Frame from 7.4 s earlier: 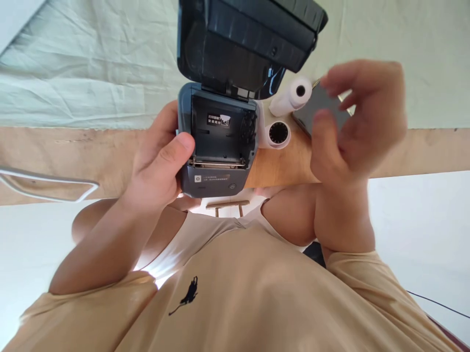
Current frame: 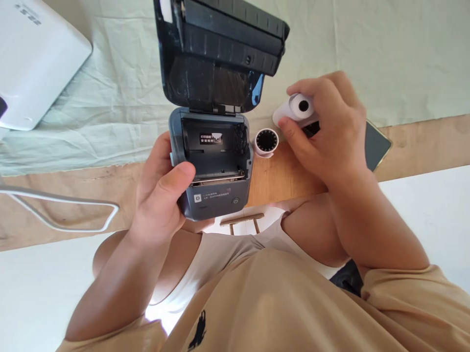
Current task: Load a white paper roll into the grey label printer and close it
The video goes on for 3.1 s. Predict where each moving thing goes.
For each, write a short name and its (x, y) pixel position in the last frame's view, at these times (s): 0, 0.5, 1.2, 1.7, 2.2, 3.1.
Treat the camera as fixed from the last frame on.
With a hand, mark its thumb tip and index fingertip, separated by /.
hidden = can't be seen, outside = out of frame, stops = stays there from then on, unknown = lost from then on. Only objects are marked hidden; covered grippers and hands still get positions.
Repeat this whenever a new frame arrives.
grey label printer: (212, 162) (212, 163) (209, 171) (212, 173) (215, 169) (216, 173)
white paper roll: (294, 110) (317, 91) (216, 157) (209, 181) (221, 200) (218, 209)
left hand: (186, 160)/(204, 138) (187, 159)/(201, 140) (182, 176)/(198, 144) (218, 199)/(195, 126) (216, 205)/(194, 120) (205, 184)/(206, 150)
right hand: (280, 124)/(287, 93) (293, 117)/(298, 65) (234, 147)/(217, 154) (231, 217)/(227, 186) (297, 233)/(292, 207) (228, 195)/(269, 208)

